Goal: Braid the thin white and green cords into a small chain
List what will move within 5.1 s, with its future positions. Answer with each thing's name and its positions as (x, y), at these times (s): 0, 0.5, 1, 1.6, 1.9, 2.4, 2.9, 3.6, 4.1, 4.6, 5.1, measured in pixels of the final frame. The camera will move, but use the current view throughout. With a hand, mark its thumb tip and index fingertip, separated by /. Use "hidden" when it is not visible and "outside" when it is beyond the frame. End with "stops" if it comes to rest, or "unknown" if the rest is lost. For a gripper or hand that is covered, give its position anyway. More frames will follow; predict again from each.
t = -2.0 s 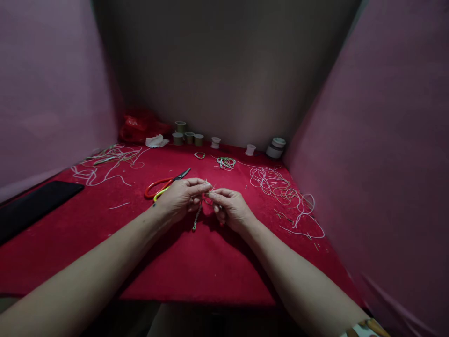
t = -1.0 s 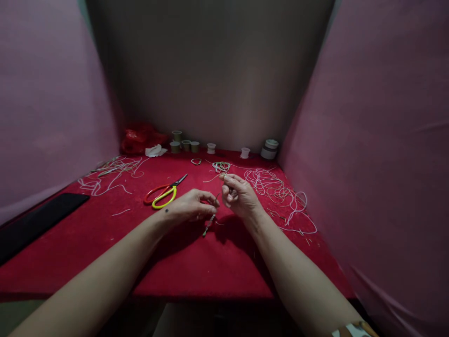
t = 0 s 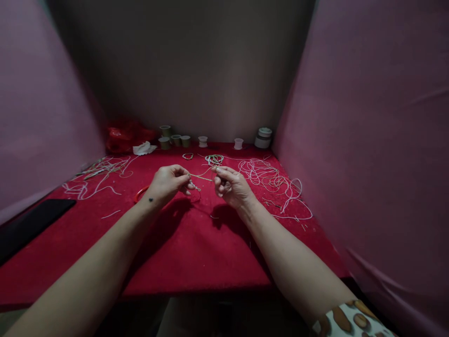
small braided chain of white and green cords: (194, 183) (213, 204) (209, 207) (206, 208) (207, 209) (207, 210) (207, 209) (212, 211) (212, 212) (210, 223) (211, 221)
left hand: (194, 179)/(191, 178) (193, 190)/(196, 187) (210, 183)/(211, 183) (209, 192)/(208, 196) (209, 185)/(208, 190) (210, 188)/(212, 191) (207, 188)/(208, 193) (215, 198)/(218, 197) (207, 184)/(211, 180) (216, 198)/(218, 205) (206, 195)/(205, 204)
right hand: (214, 169)/(213, 169) (214, 171)/(212, 172) (211, 186)/(211, 189) (210, 194)/(212, 196) (210, 190)/(212, 192) (205, 192)/(208, 192) (210, 189)/(213, 193) (220, 178)/(220, 180) (218, 184)/(216, 186) (215, 188)/(215, 191) (216, 191)/(217, 193)

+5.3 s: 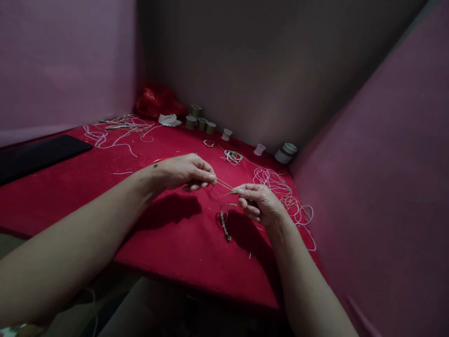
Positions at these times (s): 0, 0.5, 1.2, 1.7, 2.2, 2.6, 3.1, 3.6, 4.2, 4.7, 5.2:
left hand: (219, 183)/(208, 187) (207, 168)/(201, 170) (230, 197)/(228, 201) (222, 184)/(216, 190) (225, 184)/(219, 191) (225, 187)/(220, 193) (222, 186)/(219, 189) (226, 184)/(224, 186) (224, 182)/(225, 179) (224, 181)/(229, 181) (230, 190)/(235, 184)
right hand: (237, 192)/(235, 193) (236, 194)/(236, 195) (233, 194)/(235, 197) (232, 196)/(232, 200) (224, 188)/(221, 189) (224, 188)/(226, 193) (225, 186)/(226, 190) (230, 181)/(232, 184) (231, 181)/(231, 184) (231, 181)/(229, 184) (234, 185)/(233, 185)

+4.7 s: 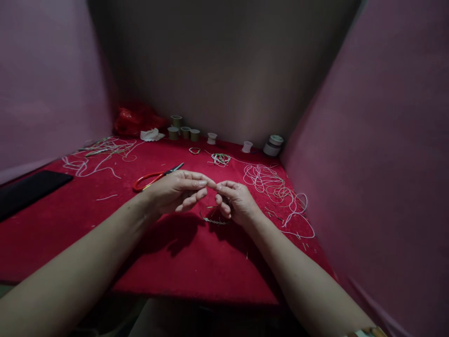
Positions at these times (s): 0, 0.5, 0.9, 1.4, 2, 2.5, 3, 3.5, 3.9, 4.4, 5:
left hand: (208, 187)/(213, 186) (217, 194)/(222, 187) (212, 194)/(220, 186) (204, 184)/(208, 183) (214, 193)/(212, 193) (209, 191)/(206, 192) (207, 194)/(204, 195) (200, 175)/(198, 175) (209, 179)/(204, 182) (211, 187)/(207, 190) (209, 189)/(207, 185)
right hand: (215, 185)/(215, 188) (219, 188)/(218, 189) (214, 185)/(217, 190) (215, 184)/(215, 191) (215, 184)/(215, 192) (211, 186)/(213, 197) (211, 189)/(212, 199) (211, 188)/(213, 195) (212, 186)/(215, 195) (209, 190)/(211, 199) (209, 191)/(210, 199)

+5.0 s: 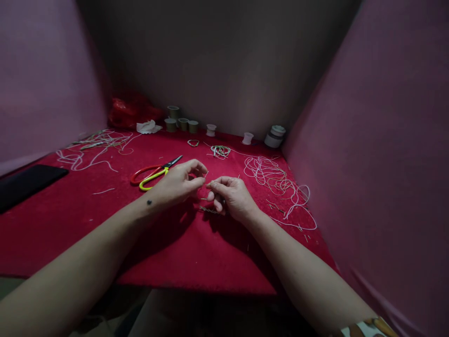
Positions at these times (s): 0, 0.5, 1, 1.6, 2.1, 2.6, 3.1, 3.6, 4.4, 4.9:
left hand: (207, 182)/(206, 178) (212, 183)/(210, 186) (213, 181)/(210, 185) (213, 181)/(212, 178) (212, 182)/(210, 178) (212, 181)/(208, 185) (210, 181)/(208, 186) (202, 173)/(205, 161) (200, 166)/(198, 177) (209, 176)/(202, 182)
right hand: (207, 183)/(209, 192) (209, 184)/(210, 192) (209, 184)/(210, 189) (210, 180)/(211, 185) (211, 181)/(212, 187) (209, 186)/(210, 190) (210, 187)/(211, 192) (208, 183)/(210, 188) (217, 178)/(218, 182) (210, 182)/(211, 188)

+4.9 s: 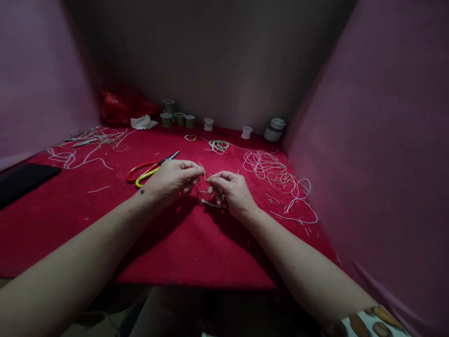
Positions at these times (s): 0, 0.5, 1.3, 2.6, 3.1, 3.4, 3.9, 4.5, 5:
right hand: (208, 178)/(209, 184) (207, 179)/(208, 186) (208, 183)/(209, 188) (207, 186)/(210, 192) (206, 188)/(208, 194) (207, 189)/(209, 194) (206, 189)/(209, 195) (206, 188)/(208, 195) (204, 182)/(208, 194)

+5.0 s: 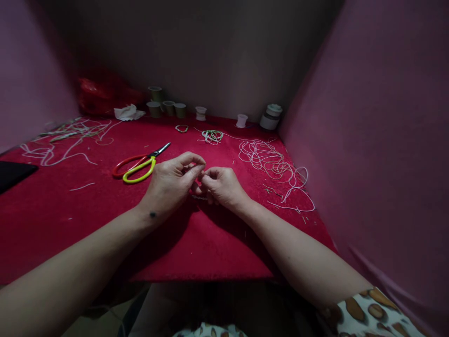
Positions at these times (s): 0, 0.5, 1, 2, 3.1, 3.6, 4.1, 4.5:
left hand: (206, 169)/(206, 169) (209, 170)/(208, 171) (200, 167)/(202, 161) (199, 169)/(201, 170) (203, 170)/(201, 163) (208, 171)/(200, 169) stops
right hand: (197, 175)/(202, 187) (203, 175)/(204, 183) (203, 171)/(206, 180) (200, 163)/(203, 176) (203, 164)/(203, 172) (202, 166)/(204, 173) stops

